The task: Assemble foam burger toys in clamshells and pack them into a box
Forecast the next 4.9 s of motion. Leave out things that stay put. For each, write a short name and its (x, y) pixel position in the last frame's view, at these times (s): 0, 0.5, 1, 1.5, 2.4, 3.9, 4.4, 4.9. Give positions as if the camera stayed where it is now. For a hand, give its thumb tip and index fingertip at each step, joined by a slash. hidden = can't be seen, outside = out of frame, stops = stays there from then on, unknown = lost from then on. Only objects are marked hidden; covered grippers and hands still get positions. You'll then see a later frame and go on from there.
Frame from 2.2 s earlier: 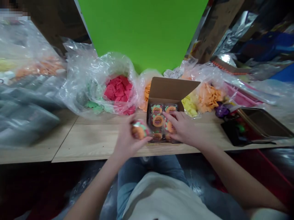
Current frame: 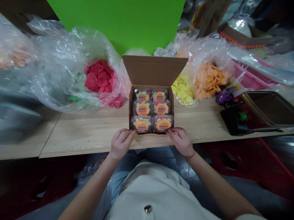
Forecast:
cardboard display box with yellow printed lid: (152, 101) (152, 100) (152, 102) (152, 101) (150, 104) (147, 111) stops
clear plastic wrapping bag: hidden hidden hidden hidden hidden outside outside (202, 78)
left hand: (132, 137)/(137, 132) (131, 137)/(137, 130) (134, 141)/(136, 136) (143, 131)/(143, 116) (133, 75)/(135, 76) unknown
right hand: (170, 136)/(167, 132) (172, 136)/(165, 132) (169, 139)/(168, 136) (162, 127)/(165, 113) (172, 128)/(173, 122) (284, 60)/(281, 63) outside unknown

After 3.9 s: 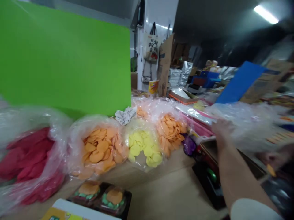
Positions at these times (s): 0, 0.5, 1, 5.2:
clear plastic wrapping bag: (234, 122) (222, 115) hidden hidden
right hand: (212, 119)/(212, 119) (218, 101)/(216, 102) unknown

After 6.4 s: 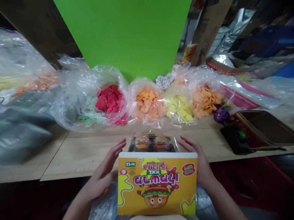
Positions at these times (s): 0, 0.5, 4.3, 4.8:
cardboard display box with yellow printed lid: (157, 176) (157, 173) (156, 149) (157, 145)
clear plastic wrapping bag: (154, 134) (156, 129) (157, 169) (159, 164)
left hand: (119, 164)/(122, 143) (161, 143)/(157, 131) unknown
right hand: (183, 156)/(181, 141) (165, 112)/(167, 114) (169, 173)/(188, 153) unknown

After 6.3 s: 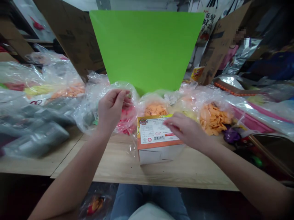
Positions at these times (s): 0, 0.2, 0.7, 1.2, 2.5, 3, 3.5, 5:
clear plastic wrapping bag: (154, 133) (151, 139) (142, 138) (144, 137) (142, 139) (150, 139) (156, 140) (159, 143)
left hand: (123, 94)/(126, 91) (128, 125)/(114, 95) (124, 99)/(130, 100) (131, 110)/(136, 111) (129, 109)/(135, 110) (113, 102)/(118, 103) (114, 104)/(116, 105) (110, 149)/(127, 163)
right hand: (169, 130)/(163, 128) (160, 119)/(153, 108) (131, 108)/(122, 100) (133, 104)/(131, 106) (141, 104)/(140, 105) unknown

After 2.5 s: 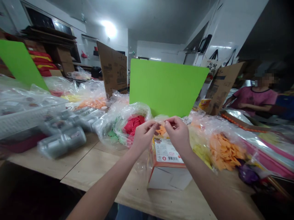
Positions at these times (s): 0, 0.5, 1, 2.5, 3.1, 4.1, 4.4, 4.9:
cardboard display box with yellow printed lid: (169, 162) (169, 162) (169, 162) (169, 162) (169, 162) (162, 152) (164, 154) (165, 152)
clear plastic wrapping bag: (163, 153) (169, 155) (174, 156) (176, 160) (176, 160) (166, 148) (166, 150) (160, 149)
left hand: (158, 125)/(160, 127) (145, 119)/(146, 119) (146, 120)/(147, 121) (132, 158)/(142, 177) (137, 168)/(138, 157) (139, 165)/(134, 152) (138, 166)/(133, 154) (137, 151)/(136, 152)

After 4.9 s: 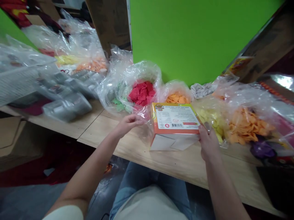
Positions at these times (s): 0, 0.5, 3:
left hand: (142, 124)/(141, 123) (146, 116)/(146, 115) unknown

